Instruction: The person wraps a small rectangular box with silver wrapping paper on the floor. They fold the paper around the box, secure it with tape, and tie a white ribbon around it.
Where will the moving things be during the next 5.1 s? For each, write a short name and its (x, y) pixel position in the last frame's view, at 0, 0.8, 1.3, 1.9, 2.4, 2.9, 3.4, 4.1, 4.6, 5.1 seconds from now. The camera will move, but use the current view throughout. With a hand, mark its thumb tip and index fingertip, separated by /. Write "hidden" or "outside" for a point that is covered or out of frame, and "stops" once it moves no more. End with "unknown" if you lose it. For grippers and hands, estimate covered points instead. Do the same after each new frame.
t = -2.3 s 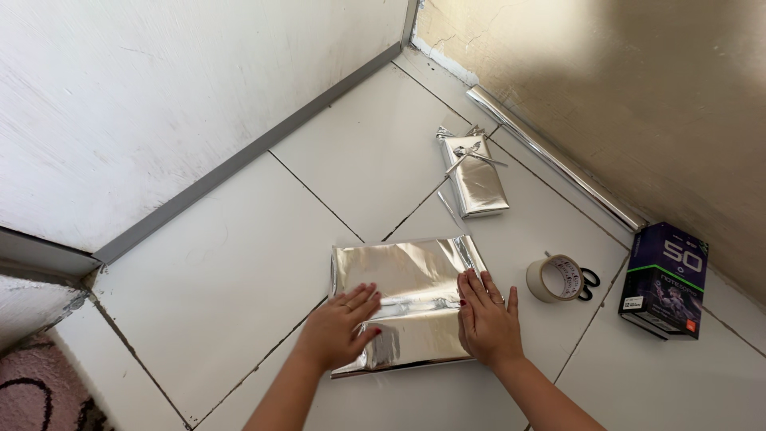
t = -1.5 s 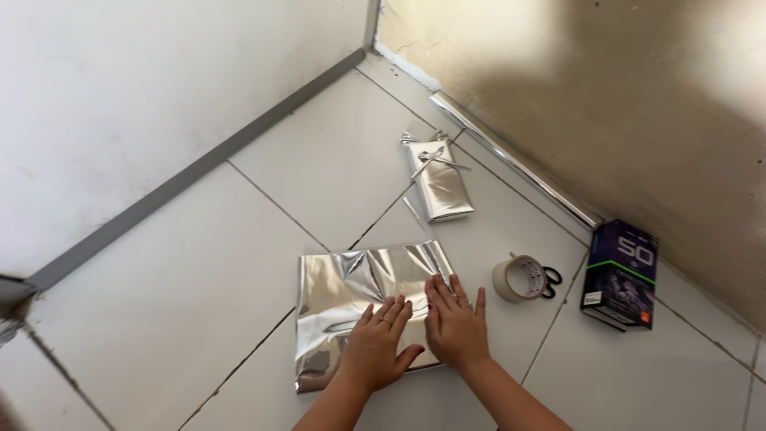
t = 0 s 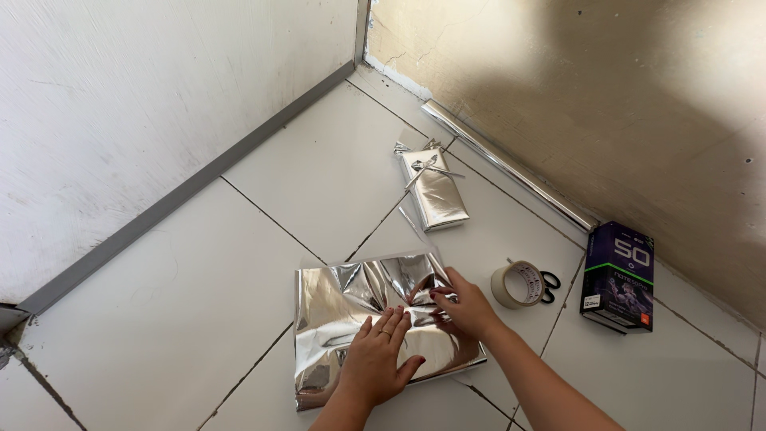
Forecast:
silver wrapping paper sheet: (383, 328) (381, 325) (385, 320) (386, 321) (382, 321) (385, 321) (390, 304) (398, 291) (389, 299) (325, 351)
left hand: (420, 358)/(404, 314) (420, 357)/(406, 314) (399, 352)/(385, 312) (349, 308)/(336, 265) (390, 334)/(374, 285) (359, 399)/(343, 329) (271, 346)/(283, 305) (384, 383)/(387, 338) (377, 329)/(365, 304) (250, 351)/(205, 324)
right hand: (433, 296)/(435, 279) (435, 289)/(430, 264) (419, 325)/(411, 297) (419, 327)/(411, 298) (418, 327)/(410, 298) (420, 326)/(412, 299) (424, 318)/(425, 295) (464, 288)/(479, 258) (446, 303)/(448, 299) (356, 364)/(348, 347)

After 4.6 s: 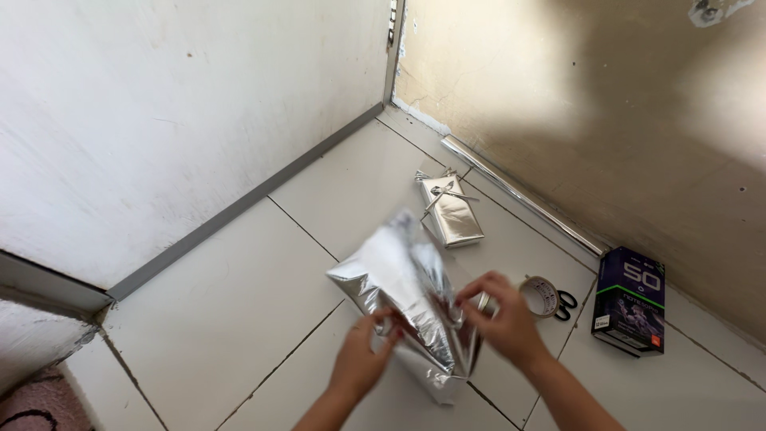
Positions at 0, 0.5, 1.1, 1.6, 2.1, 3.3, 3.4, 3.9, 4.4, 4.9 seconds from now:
silver wrapping paper sheet: (409, 305) (353, 346) (364, 331) (365, 340) (363, 337) (387, 354) (389, 347) (386, 336) (387, 338) (390, 345)
small white rectangular box: hidden (382, 334) (401, 324) (401, 328) (391, 334) (394, 345) (398, 343) (395, 320) (402, 315) (402, 315)
left hand: (398, 332)/(387, 311) (289, 343)/(252, 319) (292, 367)/(244, 335) (301, 402)/(283, 357) (355, 428)/(359, 393) (379, 389)/(369, 378) (371, 375)/(364, 366) (364, 342)/(356, 332) (364, 336)/(355, 336) (363, 335)/(355, 336)
right hand: (460, 309)/(461, 305) (380, 357)/(373, 344) (408, 356)/(426, 304) (388, 355)/(425, 306) (416, 324)/(373, 307) (449, 401)/(444, 379) (453, 385)/(451, 371) (437, 324)/(441, 313) (443, 318)/(445, 315) (442, 320)/(442, 318)

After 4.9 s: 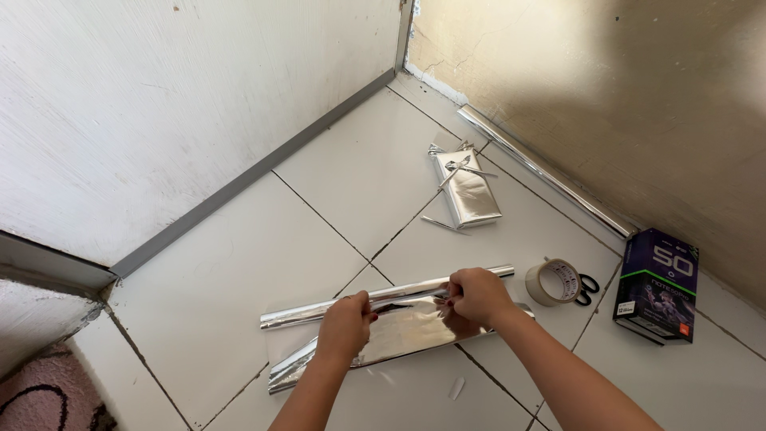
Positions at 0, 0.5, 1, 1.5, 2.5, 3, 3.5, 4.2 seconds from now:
left hand: (373, 313)/(364, 314) (394, 321)/(409, 305) (427, 354)/(421, 306) (429, 353)/(422, 305) (416, 331)/(410, 301) (399, 307)/(391, 307) (396, 306)/(391, 310) (379, 287)/(382, 256)
right hand: (456, 300)/(456, 297) (455, 299)/(456, 297) (456, 303)/(465, 296) (475, 291)/(481, 291) (459, 300)/(462, 295) (452, 298)/(453, 297) (441, 308)/(437, 298) (423, 358)/(402, 316)

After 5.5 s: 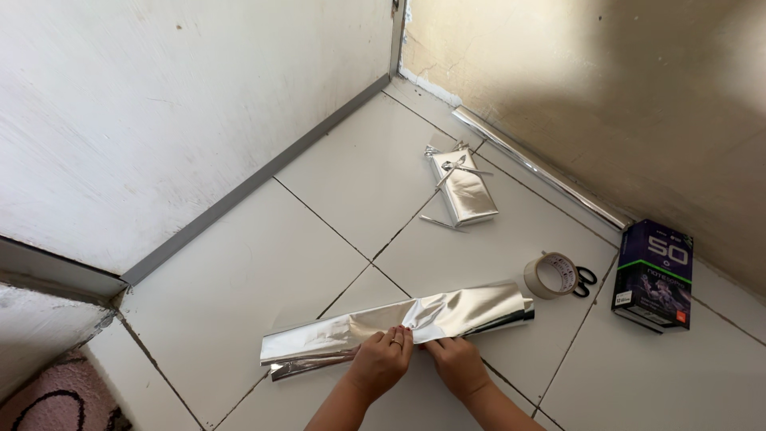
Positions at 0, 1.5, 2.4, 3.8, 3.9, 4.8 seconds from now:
left hand: (399, 347)/(404, 330) (400, 354)/(405, 335) (261, 346)/(247, 347) (272, 347)/(269, 345) (272, 341)/(269, 343) (401, 348)/(392, 305)
right hand: (431, 349)/(427, 343) (529, 303)/(529, 295) (516, 291)/(521, 297) (523, 296)/(524, 300) (523, 295)/(524, 298) (442, 329)/(436, 296)

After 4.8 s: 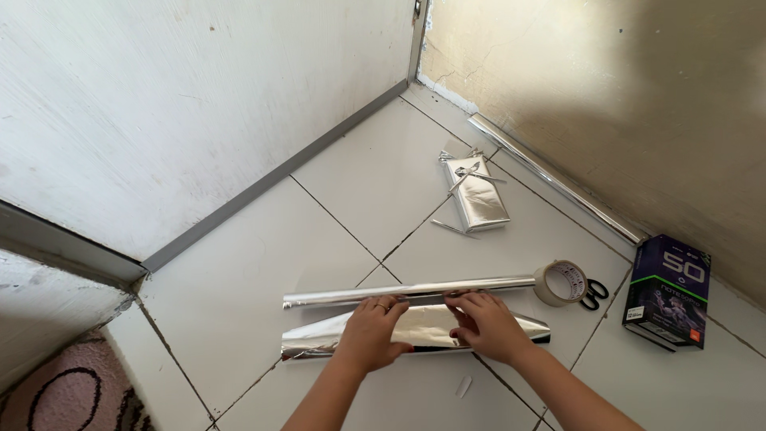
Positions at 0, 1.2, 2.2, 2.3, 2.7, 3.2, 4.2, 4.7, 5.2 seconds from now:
silver wrapping paper sheet: (415, 321) (413, 326) (414, 329) (412, 330) (409, 332) (415, 337) (442, 333) (456, 331) (456, 331)
roll of clear tape: (560, 283) (560, 283) (560, 283) (560, 283) (560, 283) (555, 284) (551, 208) (550, 212) (551, 230)
left hand: (411, 349)/(403, 306) (396, 311)/(392, 316) (401, 316)/(395, 317) (400, 317)/(392, 321) (401, 313)/(401, 308) (404, 311)/(406, 307) (566, 198)/(554, 158) (507, 166)/(503, 179) (451, 151)/(461, 166)
right hand: (453, 332)/(448, 299) (458, 323)/(461, 305) (470, 313)/(466, 313) (471, 317)/(467, 315) (486, 304)/(491, 300) (550, 301)/(548, 295) (559, 225)/(546, 206) (565, 238)/(556, 228) (586, 258)/(578, 257)

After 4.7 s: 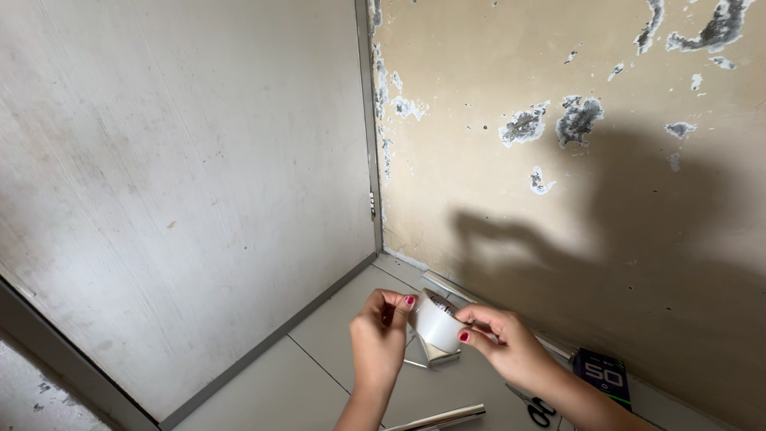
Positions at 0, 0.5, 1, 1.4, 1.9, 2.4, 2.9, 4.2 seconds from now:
roll of clear tape: (438, 321) (448, 331) (459, 334) (467, 335) (462, 347) (497, 361) (517, 343) (578, 358)
black-handled scissors: (531, 405) (531, 405) (531, 405) (531, 405) (531, 405) (522, 401) (515, 398) (593, 342)
left hand: (407, 299)/(408, 306) (386, 292)/(394, 299) (397, 303)/(404, 305) (396, 298)/(401, 304) (410, 306)/(413, 318) (480, 335)/(472, 342) (506, 316)/(495, 324) (567, 324)/(558, 333)
right hand: (459, 335)/(455, 330) (478, 347)/(475, 347) (472, 363)/(466, 350) (479, 367)/(473, 349) (474, 383)/(470, 362) (511, 387)/(497, 369) (532, 411)/(522, 400) (611, 358)/(579, 339)

